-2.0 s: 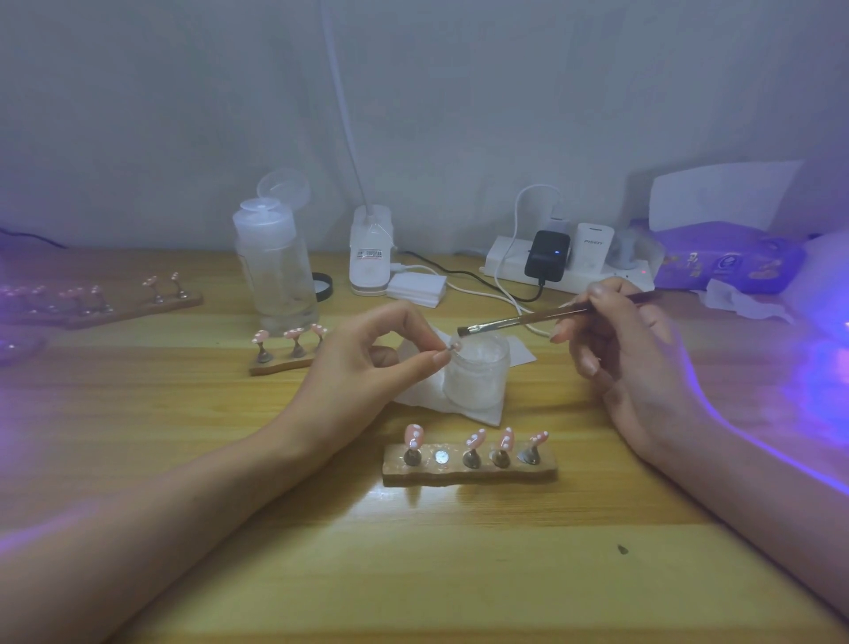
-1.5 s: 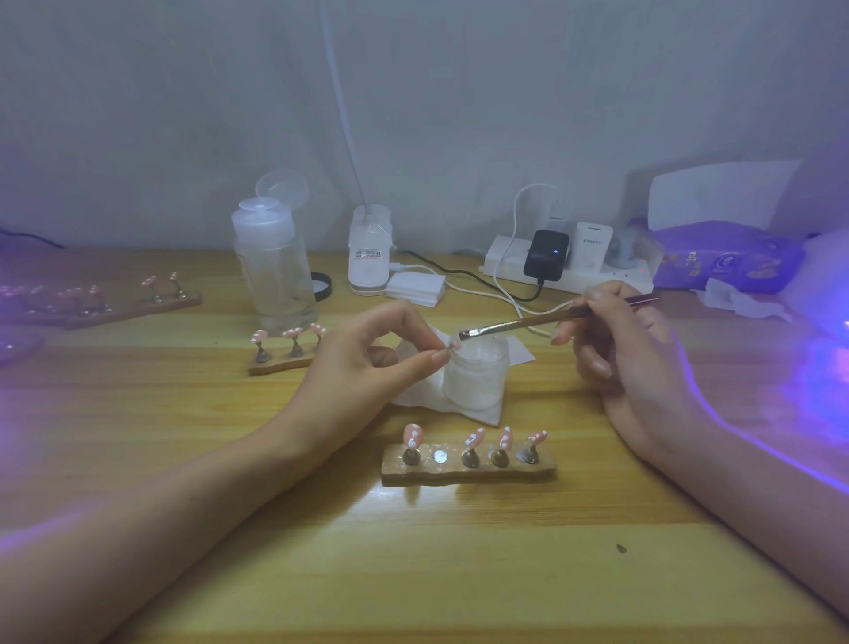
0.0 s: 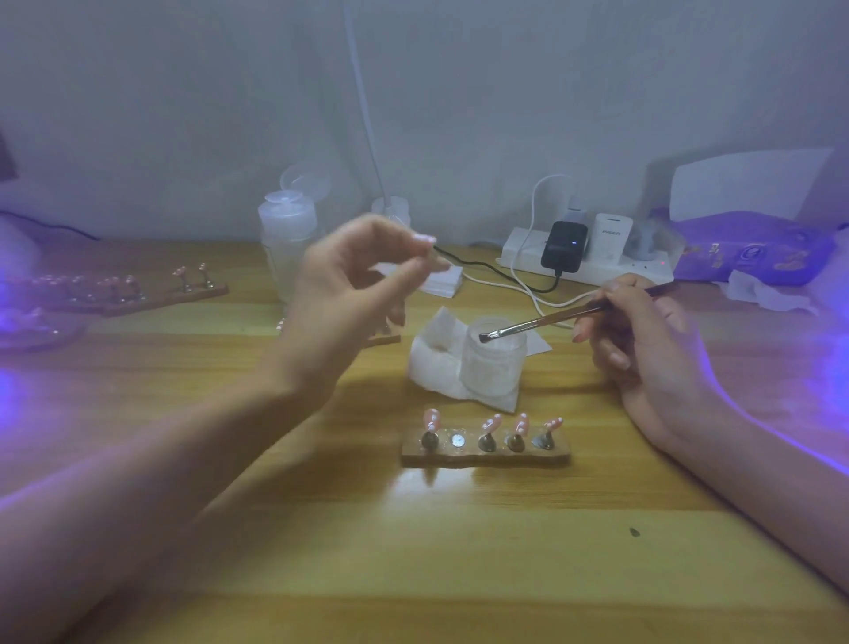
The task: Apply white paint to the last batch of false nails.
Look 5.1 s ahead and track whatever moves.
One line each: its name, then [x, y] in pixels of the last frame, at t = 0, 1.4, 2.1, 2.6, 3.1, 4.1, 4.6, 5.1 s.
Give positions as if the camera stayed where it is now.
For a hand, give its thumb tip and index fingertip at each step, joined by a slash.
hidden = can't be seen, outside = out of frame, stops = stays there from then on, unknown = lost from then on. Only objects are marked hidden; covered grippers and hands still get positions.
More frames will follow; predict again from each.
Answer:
thin brown nail brush: [577, 312] [578, 312] [563, 303] [582, 303] [584, 304] [577, 304] [575, 310] [575, 311]
pink dotted false nail on metal stand: [426, 246] [457, 430] stops
pink dotted false nail on metal stand: [488, 434] [492, 443] [448, 244] [453, 323] [459, 325] [470, 339] stops
left hand: [431, 262]/[426, 261] [501, 436]/[486, 435] [454, 257]/[452, 258] [454, 325]/[458, 324] [458, 333]/[453, 326] [461, 346]/[448, 352] [465, 347]/[448, 354] [472, 353]/[453, 358]
right hand: [602, 283]/[600, 303] [604, 281]/[598, 301] [554, 279]/[556, 306] [609, 267]/[610, 291] [614, 271]/[605, 294] [608, 273]/[605, 297] [603, 276]/[596, 298] [596, 278]/[591, 301]

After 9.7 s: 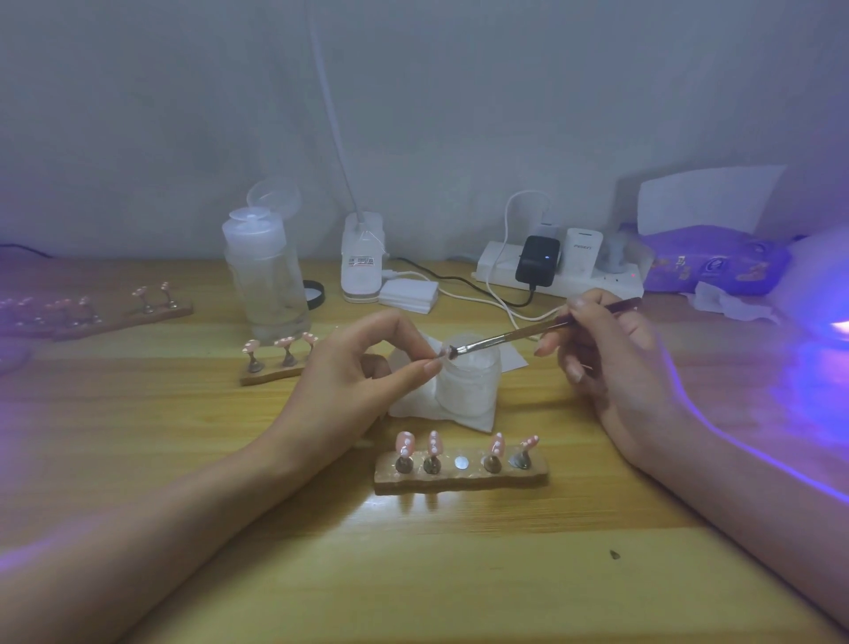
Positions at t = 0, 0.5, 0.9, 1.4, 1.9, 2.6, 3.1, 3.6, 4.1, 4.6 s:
thin brown nail brush: [545, 327] [542, 326] [545, 322] [547, 326] [548, 327] [546, 323] [545, 325] [547, 324] [546, 321] [562, 319]
right hand: [570, 295]/[568, 317] [568, 296]/[565, 317] [574, 293]/[571, 314] [571, 296]/[568, 316] [572, 297]/[568, 318] [576, 294]/[573, 315] [571, 297]/[567, 318] [577, 294]/[575, 317] [573, 290]/[570, 316] [589, 290]/[584, 312]

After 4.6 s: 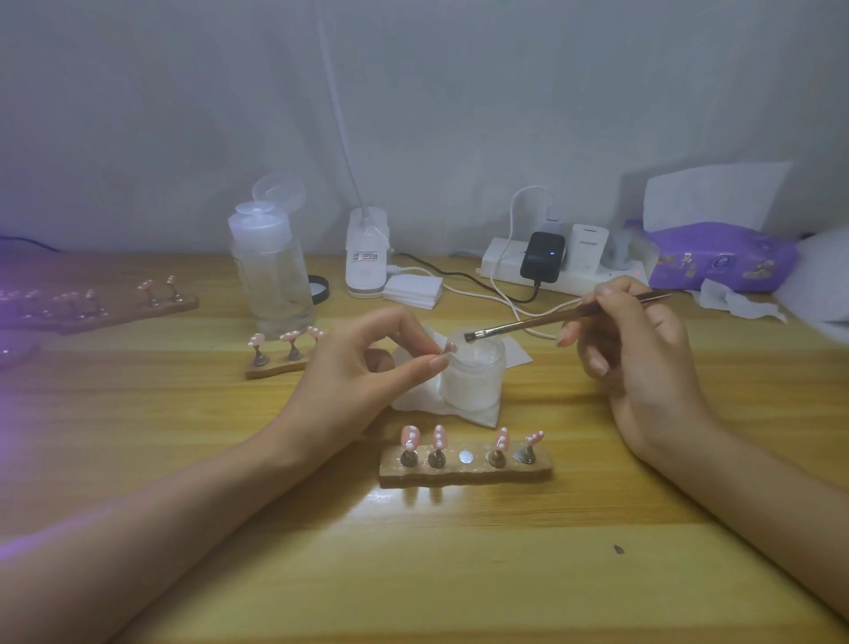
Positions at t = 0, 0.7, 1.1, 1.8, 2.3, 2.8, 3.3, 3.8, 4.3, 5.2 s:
thin brown nail brush: [568, 315] [607, 307] [575, 303] [554, 311] [552, 314] [549, 319] [546, 316] [556, 319] [567, 318] [561, 322]
pink dotted false nail on metal stand: [448, 352] [448, 351] [446, 350] [448, 350] [449, 348] [448, 350] [449, 350] [445, 345] [484, 363] [469, 444]
left hand: [444, 359]/[426, 368] [444, 356]/[425, 365] [447, 360]/[432, 362] [445, 356]/[430, 363] [447, 358]/[432, 364] [446, 357]/[429, 366] [452, 362]/[431, 367] [445, 357]/[432, 359] [480, 368]/[474, 355] [485, 461]/[483, 447]
right hand: [596, 286]/[591, 307] [630, 281]/[628, 278] [603, 263]/[597, 291] [587, 273]/[577, 301] [581, 274]/[579, 303] [575, 276]/[573, 307] [581, 276]/[577, 305] [582, 284]/[584, 309] [590, 281]/[589, 309] [589, 284]/[585, 308]

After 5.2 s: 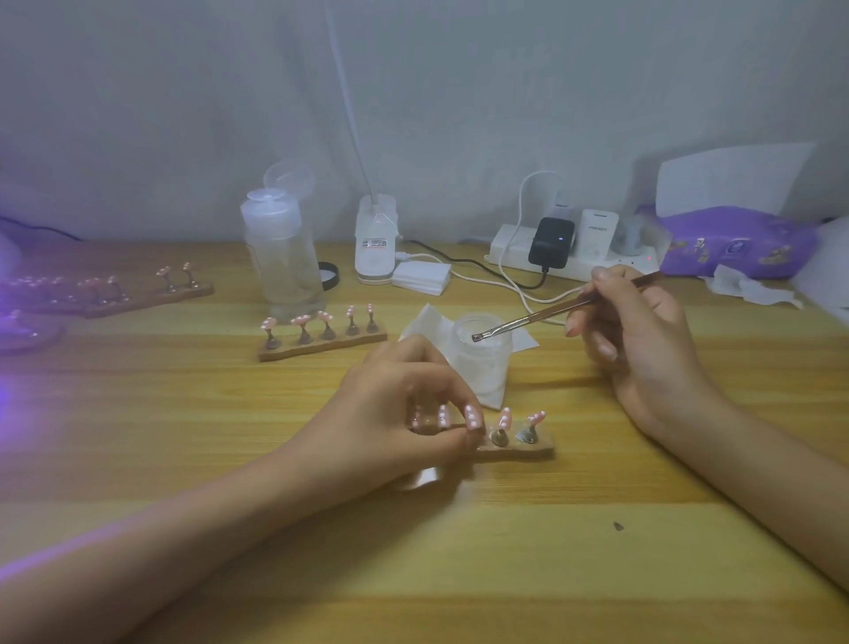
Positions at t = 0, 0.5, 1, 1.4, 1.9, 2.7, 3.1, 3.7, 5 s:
thin brown nail brush: [566, 307] [569, 305] [591, 292] [546, 281] [568, 280] [571, 302] [563, 303] [565, 303] [557, 307]
pink dotted false nail on metal stand: [500, 429] [502, 424] [520, 438] [416, 291] [423, 299] [436, 315] [448, 325] [454, 334] [455, 337]
left hand: [488, 440]/[486, 427] [514, 437]/[508, 420] [532, 418]/[515, 423] [453, 292]/[444, 286] [434, 308]/[446, 308] [442, 325]/[446, 309] [443, 335]/[436, 334] [451, 346]/[441, 344] [447, 347]/[440, 340]
right hand: [596, 269]/[590, 293] [599, 266]/[589, 291] [611, 248]/[604, 280] [536, 246]/[542, 278] [590, 232]/[583, 268] [594, 274]/[589, 291] [588, 274]/[582, 293] [590, 274]/[596, 293] [580, 275]/[584, 296]

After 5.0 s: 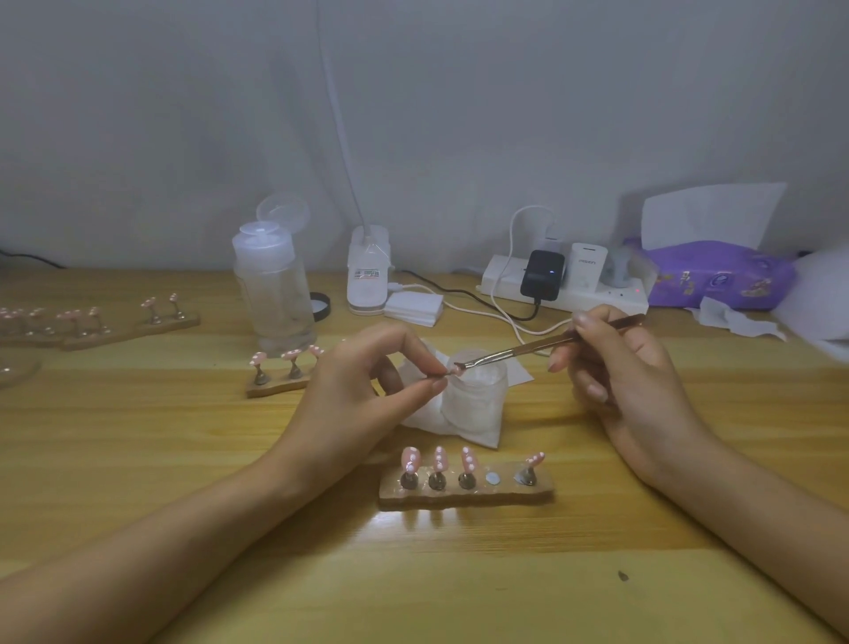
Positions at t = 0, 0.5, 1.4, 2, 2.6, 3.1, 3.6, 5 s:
pink dotted false nail on metal stand: [451, 373] [450, 372] [451, 373] [450, 374] [453, 374] [452, 373] [452, 371] [443, 358]
left hand: [443, 383]/[435, 377] [441, 383]/[437, 376] [443, 383]/[437, 379] [443, 383]/[437, 379] [445, 387]/[436, 385] [450, 391]/[440, 387] [452, 390]/[440, 386] [434, 363]/[436, 358]
right hand: [574, 311]/[580, 332] [572, 307]/[581, 333] [573, 305]/[581, 333] [578, 307]/[582, 333] [579, 309]/[583, 335] [581, 306]/[584, 331] [587, 305]/[590, 329] [532, 301]/[539, 331]

